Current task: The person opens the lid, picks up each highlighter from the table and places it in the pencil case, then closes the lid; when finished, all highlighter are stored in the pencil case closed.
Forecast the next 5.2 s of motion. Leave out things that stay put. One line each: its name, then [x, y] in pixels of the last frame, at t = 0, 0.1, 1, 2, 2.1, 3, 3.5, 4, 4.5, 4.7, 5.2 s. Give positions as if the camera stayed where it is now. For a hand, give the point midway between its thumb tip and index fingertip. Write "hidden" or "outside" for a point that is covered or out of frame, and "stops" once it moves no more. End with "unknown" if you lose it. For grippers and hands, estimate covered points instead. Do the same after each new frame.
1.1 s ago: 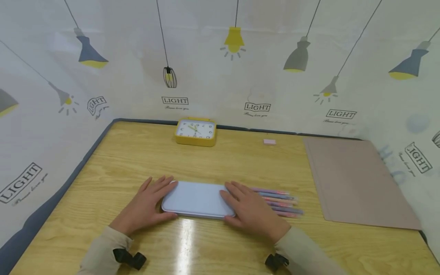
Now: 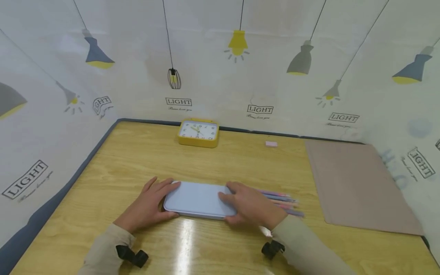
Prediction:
left hand: [181, 195] [181, 195] [178, 189] [174, 174] stops
right hand: [222, 203] [222, 202] [227, 186] [233, 165] [233, 165] [235, 163] [240, 163] [271, 175] [277, 189] stops

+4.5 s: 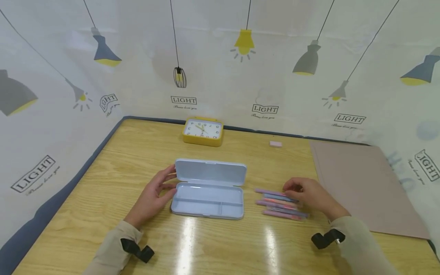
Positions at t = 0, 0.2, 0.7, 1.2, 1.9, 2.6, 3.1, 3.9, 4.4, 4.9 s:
pink highlighter with lilac cap: [274, 192] [273, 193] [274, 192] [275, 188] [231, 197] [213, 198] stops
right hand: [281, 189] [280, 190] [279, 190] [281, 187] [242, 195] [222, 196] [223, 195] [274, 187] [283, 192] [279, 193]

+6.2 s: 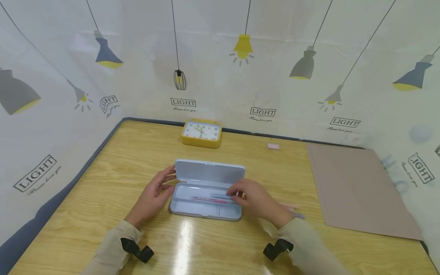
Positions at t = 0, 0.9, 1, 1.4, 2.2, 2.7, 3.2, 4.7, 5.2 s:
blue highlighter: [228, 197] [217, 198] stops
peach highlighter: [279, 203] [279, 203] [279, 203] [279, 203] [279, 203] [279, 203] [278, 203] [264, 196] [243, 196]
right hand: [230, 194] [217, 195] [217, 195] [219, 195] [263, 191] [276, 195] [276, 198] [263, 193] [241, 193]

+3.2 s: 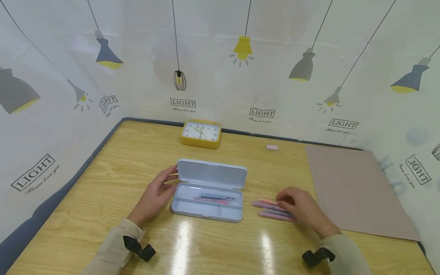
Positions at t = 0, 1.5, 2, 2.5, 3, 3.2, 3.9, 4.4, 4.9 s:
peach highlighter: [277, 203] [263, 196] [242, 197] [225, 199] [219, 200] [219, 199] stops
right hand: [275, 198] [263, 194] [240, 194] [223, 195] [218, 196] [218, 196] [226, 196] [257, 192] [280, 200]

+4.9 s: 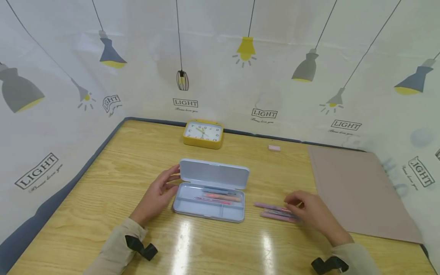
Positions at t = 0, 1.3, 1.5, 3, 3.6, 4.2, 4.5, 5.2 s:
pink highlighter with purple cap: [273, 207] [274, 204] [275, 202] [221, 200] [217, 198] stops
right hand: [282, 200] [278, 201] [278, 200] [229, 196] [224, 196] [226, 198] [233, 198] [272, 197]

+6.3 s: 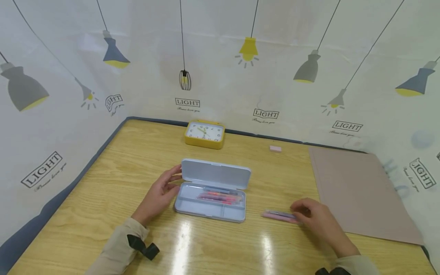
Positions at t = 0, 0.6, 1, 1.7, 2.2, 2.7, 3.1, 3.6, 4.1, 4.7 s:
gray-purple highlighter: [286, 215] [285, 213] [284, 209] [252, 202] [224, 203] [208, 207] [201, 210] stops
right hand: [289, 207] [286, 209] [285, 206] [258, 201] [234, 201] [215, 202] [206, 204] [204, 206] [214, 200] [249, 198]

